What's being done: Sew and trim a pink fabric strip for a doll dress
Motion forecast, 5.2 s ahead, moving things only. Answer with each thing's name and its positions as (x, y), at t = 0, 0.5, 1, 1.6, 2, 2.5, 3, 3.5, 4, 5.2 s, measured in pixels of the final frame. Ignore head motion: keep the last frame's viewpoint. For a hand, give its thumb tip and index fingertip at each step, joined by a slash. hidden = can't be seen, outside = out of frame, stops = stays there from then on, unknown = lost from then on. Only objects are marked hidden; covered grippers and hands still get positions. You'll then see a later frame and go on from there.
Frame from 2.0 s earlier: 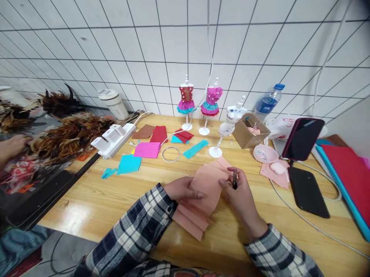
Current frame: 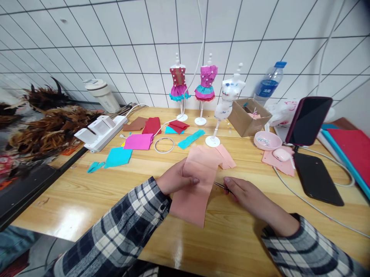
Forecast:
black thread snips: (225, 188) (221, 188) (221, 186) (220, 186) (220, 187) (219, 187) (217, 187) (218, 187) (216, 187) (219, 186)
left hand: (204, 184)/(208, 166) (206, 184)/(208, 163) (207, 185)/(210, 162) (209, 182)/(208, 169) (209, 183)/(208, 168) (211, 186)/(210, 174) (210, 187)/(205, 177) (209, 186)/(208, 167) (211, 186)/(206, 171) (211, 185)/(210, 169)
right hand: (225, 178)/(226, 194) (222, 180)/(223, 195) (222, 179)/(223, 194) (219, 181)/(224, 194) (221, 180)/(222, 195) (219, 180)/(221, 195) (218, 182)/(221, 196) (219, 182)/(221, 196) (217, 182)/(221, 196) (220, 180)/(222, 195)

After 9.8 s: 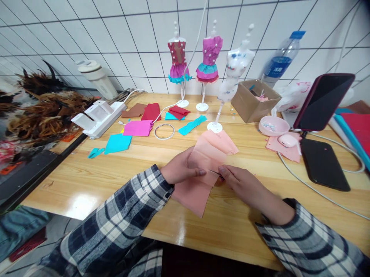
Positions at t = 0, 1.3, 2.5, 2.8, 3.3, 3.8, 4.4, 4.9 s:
left hand: (211, 174)/(210, 153) (211, 175)/(211, 154) (210, 172)/(211, 153) (212, 174)/(212, 153) (212, 172)/(211, 157) (211, 171)/(212, 149) (209, 170)/(210, 147) (209, 171)/(209, 145)

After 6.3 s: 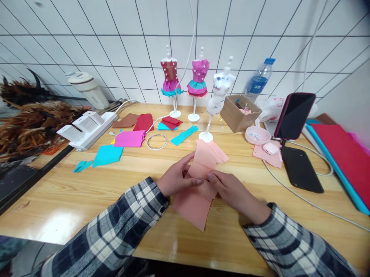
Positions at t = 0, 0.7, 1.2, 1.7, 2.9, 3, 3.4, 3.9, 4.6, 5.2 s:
long pink fabric strip: (201, 175) (203, 173) (205, 172) (204, 172) (205, 171) (205, 170) stops
left hand: (205, 182)/(203, 153) (205, 181)/(202, 154) (203, 179)/(201, 155) (202, 179)/(200, 154) (202, 179)/(201, 154) (202, 178)/(201, 154) (202, 180)/(202, 156) (202, 178)/(202, 156) (203, 182)/(205, 165) (202, 183)/(203, 169)

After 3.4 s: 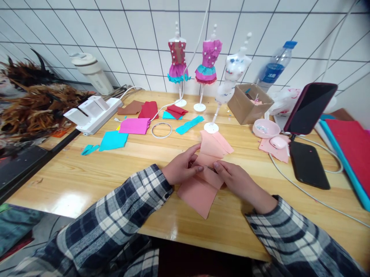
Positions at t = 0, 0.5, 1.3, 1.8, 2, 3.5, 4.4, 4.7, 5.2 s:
long pink fabric strip: (209, 161) (208, 160) (208, 159) (209, 159) (209, 158) (210, 158) (211, 156) (211, 156) (211, 152)
black thread snips: (212, 168) (211, 167) (212, 169) (209, 170) (209, 170) (205, 169) (202, 168) (202, 168) (219, 160)
left hand: (205, 170)/(206, 146) (205, 167)/(206, 146) (206, 172)/(208, 155) (205, 172)/(207, 160) (205, 172)/(208, 159) (203, 174)/(206, 161) (203, 174)/(210, 161) (204, 174)/(208, 162) (206, 194)/(198, 181)
right hand: (212, 163)/(210, 173) (211, 164)/(211, 176) (212, 164)/(215, 176) (209, 167)/(212, 177) (210, 166)/(213, 177) (206, 167)/(209, 175) (205, 167)/(205, 172) (205, 167)/(207, 173) (213, 166)/(214, 155)

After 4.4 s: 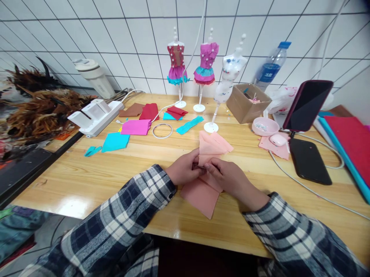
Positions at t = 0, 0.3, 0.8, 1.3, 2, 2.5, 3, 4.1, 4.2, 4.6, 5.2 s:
long pink fabric strip: (212, 154) (211, 154) (211, 151) (230, 156) (207, 158) (214, 159) (225, 175) (220, 161) (217, 163) (217, 157) (217, 156)
small pink fabric offcut: hidden hidden (203, 194) (203, 181) (145, 125) (144, 128) stops
black thread snips: (203, 167) (203, 167) (220, 158) (250, 149) (230, 148) (252, 139) (283, 134) (261, 138) (231, 141) (220, 148) (225, 148)
left hand: (204, 172)/(211, 159) (205, 172)/(209, 160) (208, 192)/(199, 179) (197, 193)/(201, 171) (172, 138)/(164, 131) (190, 148)/(185, 150) (210, 185)/(208, 177) (195, 174)/(204, 170) (195, 173)/(204, 170) (189, 165)/(190, 168) (181, 164)/(183, 167)
right hand: (206, 165)/(206, 171) (206, 166)/(208, 172) (214, 164)/(215, 154) (245, 154)/(250, 155) (223, 151)/(220, 146) (237, 142)/(240, 146) (267, 156)/(249, 152) (248, 141)/(253, 138) (230, 144)/(229, 137) (220, 150)/(216, 144) (207, 165)/(205, 169)

